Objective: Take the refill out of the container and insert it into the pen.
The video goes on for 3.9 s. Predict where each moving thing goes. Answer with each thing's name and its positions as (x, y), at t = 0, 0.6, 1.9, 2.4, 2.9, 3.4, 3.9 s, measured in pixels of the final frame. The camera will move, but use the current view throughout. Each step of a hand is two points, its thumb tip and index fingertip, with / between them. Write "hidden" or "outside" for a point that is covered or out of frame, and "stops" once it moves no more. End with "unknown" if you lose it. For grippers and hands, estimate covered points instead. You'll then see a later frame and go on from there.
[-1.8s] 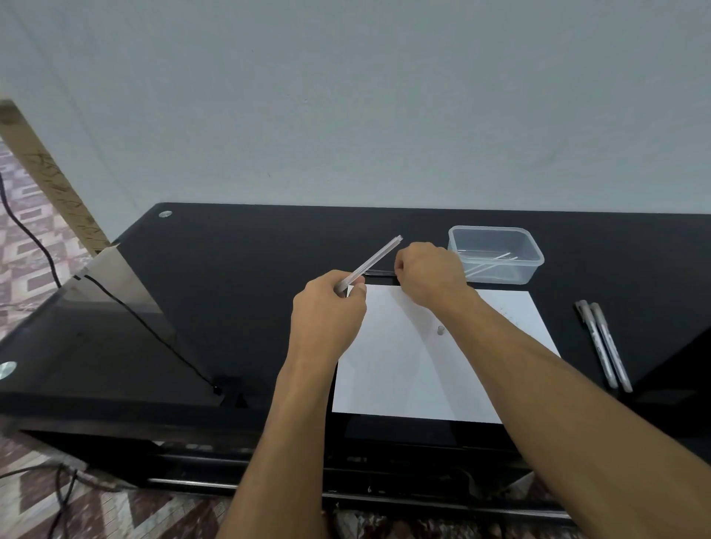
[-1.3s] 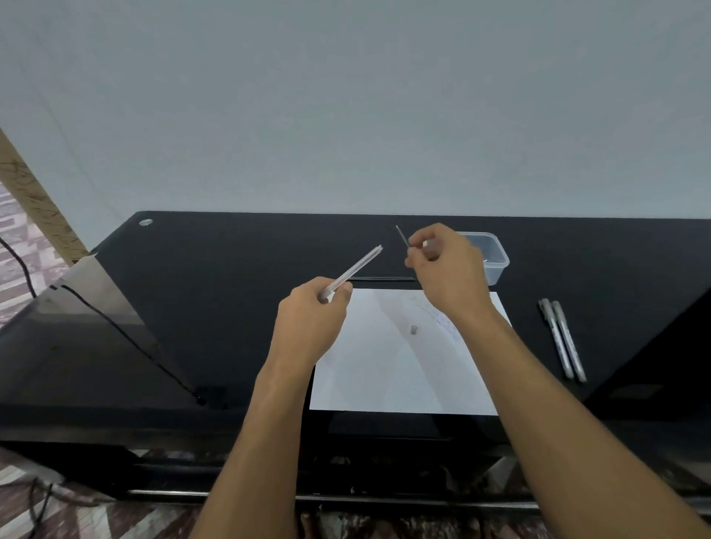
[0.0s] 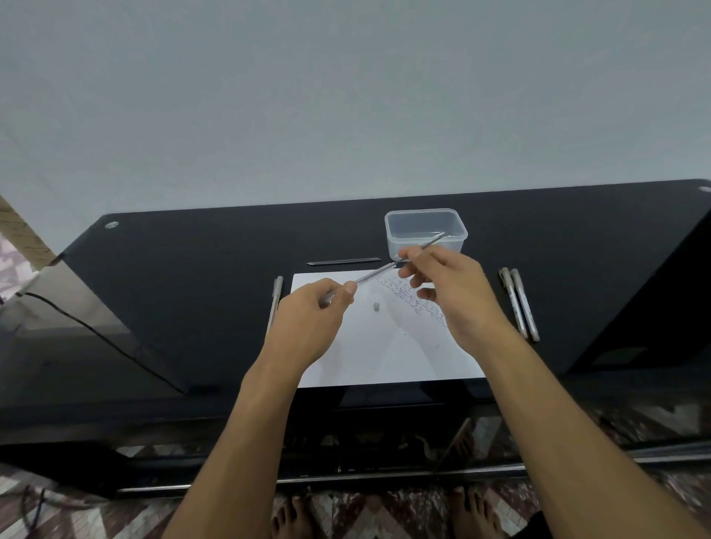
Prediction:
clear gray pen: (358, 282) (347, 279) (337, 284) (349, 287) (349, 290) (355, 290) (355, 288)
small gray pen tip cone: (377, 307) (368, 312) (360, 307) (386, 276) (384, 277) (395, 283) (394, 280)
left hand: (347, 279)/(349, 297) (334, 277)/(336, 298) (325, 281)/(325, 301) (337, 286)/(333, 300) (341, 290)/(336, 301) (346, 291)/(343, 300) (344, 287)/(342, 294)
right hand: (415, 251)/(400, 258) (369, 303)/(373, 304) (362, 301)/(361, 305) (397, 280)/(387, 270) (395, 283)/(385, 269) (394, 260)/(399, 307) (394, 259)/(392, 301)

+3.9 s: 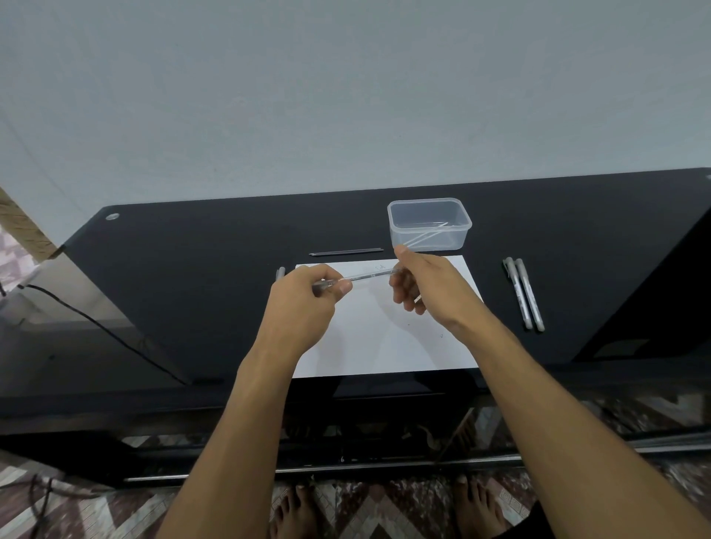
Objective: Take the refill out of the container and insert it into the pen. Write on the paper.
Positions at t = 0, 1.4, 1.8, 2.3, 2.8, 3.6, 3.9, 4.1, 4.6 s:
clear gray pen: (358, 278) (461, 248) (463, 262) (461, 264) (457, 265) (462, 262) (461, 262) (470, 258) (441, 244)
left hand: (347, 276)/(344, 284) (383, 293)/(384, 287) (384, 320)/(387, 311) (383, 321)/(386, 312) (383, 322)/(386, 311) (383, 322)/(386, 313) (384, 322)/(387, 313) (386, 322)/(387, 312) (340, 296)/(349, 260)
right hand: (398, 248)/(395, 291) (457, 225)/(431, 258) (435, 268)/(444, 273) (435, 268)/(447, 280) (432, 271)/(443, 280) (438, 266)/(446, 275) (439, 265)/(447, 274) (445, 259)/(453, 271) (422, 253)/(422, 250)

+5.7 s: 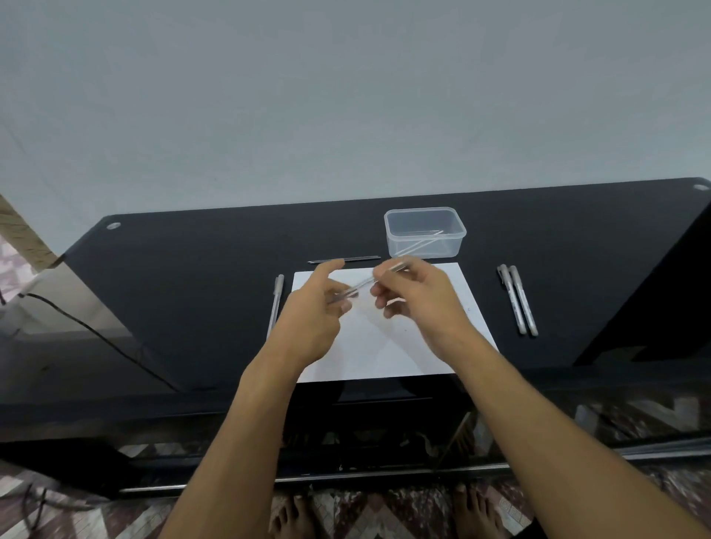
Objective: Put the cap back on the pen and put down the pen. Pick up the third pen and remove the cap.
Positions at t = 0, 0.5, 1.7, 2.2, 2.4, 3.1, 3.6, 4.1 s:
clear gray pen: (368, 282) (345, 271) (280, 279) stops
clear gray pen: (512, 300) (512, 300) (512, 300) (512, 300) (512, 300) (513, 274) (471, 274) (374, 282)
left hand: (345, 301)/(345, 261) (345, 276)/(354, 277) (261, 300)/(264, 300) (259, 289)/(264, 286) (316, 291)/(326, 285) (366, 316)/(374, 310) (365, 312)/(374, 302) (352, 289)/(355, 286)
right hand: (378, 272)/(377, 276) (359, 286)/(367, 287) (361, 323)/(357, 312) (367, 320)/(363, 308) (435, 287)/(435, 275) (489, 304)/(503, 279) (472, 285)/(479, 252) (396, 287)/(393, 275)

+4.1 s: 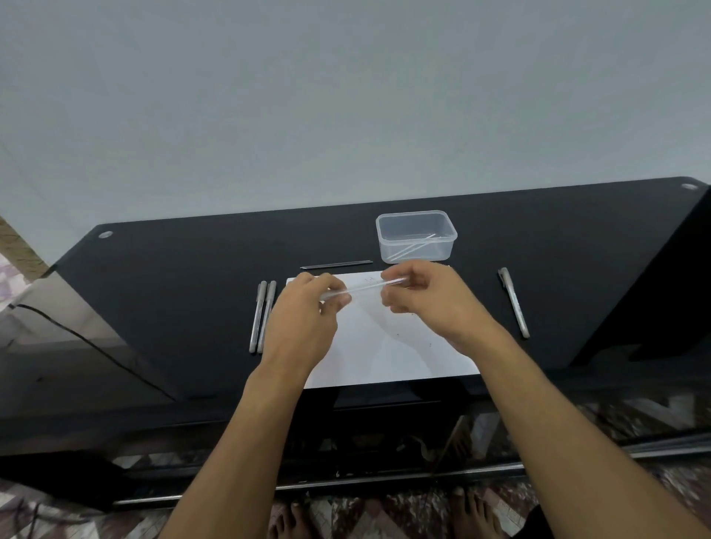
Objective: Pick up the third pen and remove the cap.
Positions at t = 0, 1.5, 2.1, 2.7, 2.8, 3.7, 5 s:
clear gray pen: (364, 288) (352, 283) (348, 286) (312, 269) (326, 273) (322, 289) (335, 289)
empty white refill: hidden hidden hidden (380, 281) (368, 287) (334, 287) (377, 266)
small gray pen tip cone: hidden hidden (393, 276) (420, 269) (401, 273) (373, 307) hidden
left hand: (343, 295)/(346, 291) (332, 278)/(341, 296) (329, 279)/(338, 295) (316, 282)/(318, 291) (334, 286)/(335, 285) (321, 290)/(318, 298) (343, 295)/(331, 284)
right hand: (387, 292)/(384, 280) (396, 263)/(391, 292) (400, 269)/(392, 279) (428, 261)/(419, 269) (406, 264)/(401, 276) (383, 307)/(370, 303) (366, 298)/(348, 279)

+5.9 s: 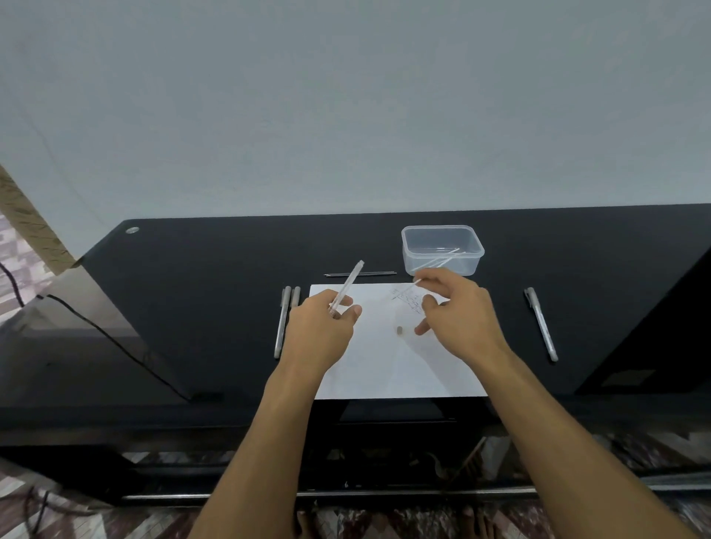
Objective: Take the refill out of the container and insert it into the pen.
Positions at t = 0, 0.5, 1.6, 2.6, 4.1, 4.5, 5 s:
clear gray pen: (347, 287) (348, 285) (325, 277) (360, 289) (372, 295) (370, 299) (373, 303)
dark ink refill: (361, 273) (361, 273) (353, 274) (425, 270) hidden hidden hidden
empty white refill: (438, 268) (445, 231) (437, 260) stops
small gray pen tip cone: (400, 330) (400, 330) (400, 330) (400, 330) (398, 324) (401, 301) (409, 287)
left hand: (355, 300)/(349, 298) (348, 297)/(347, 294) (325, 288)/(324, 287) (355, 292)/(361, 293) (368, 303)/(373, 299) (364, 305)/(370, 299) (361, 310)/(367, 298)
right hand: (435, 299)/(418, 276) (453, 244)/(438, 230) (374, 269)/(368, 271) (432, 284)/(426, 267) (399, 322)/(396, 316) (407, 302)/(400, 297) (416, 288)/(408, 279)

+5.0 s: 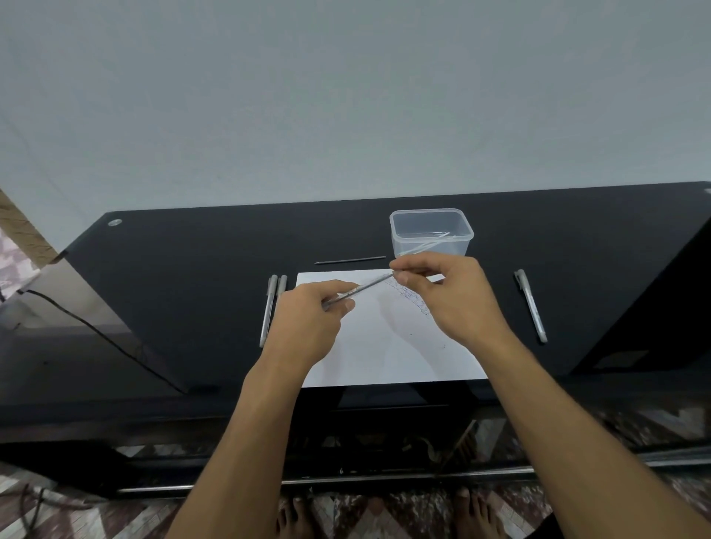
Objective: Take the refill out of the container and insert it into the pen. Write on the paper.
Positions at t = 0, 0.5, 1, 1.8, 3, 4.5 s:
clear gray pen: (359, 289) (361, 288) (364, 290) (365, 287) (401, 282) (460, 279)
left hand: (347, 296)/(352, 284) (350, 293)/(359, 280) (351, 293)/(361, 280) (346, 292)/(359, 280) (395, 283)/(402, 277) (378, 335)/(381, 319)
right hand: (402, 272)/(394, 263) (403, 269)/(395, 275) (401, 272)/(402, 290) (405, 269)/(409, 300) (416, 251)/(409, 286) (437, 281)/(448, 294)

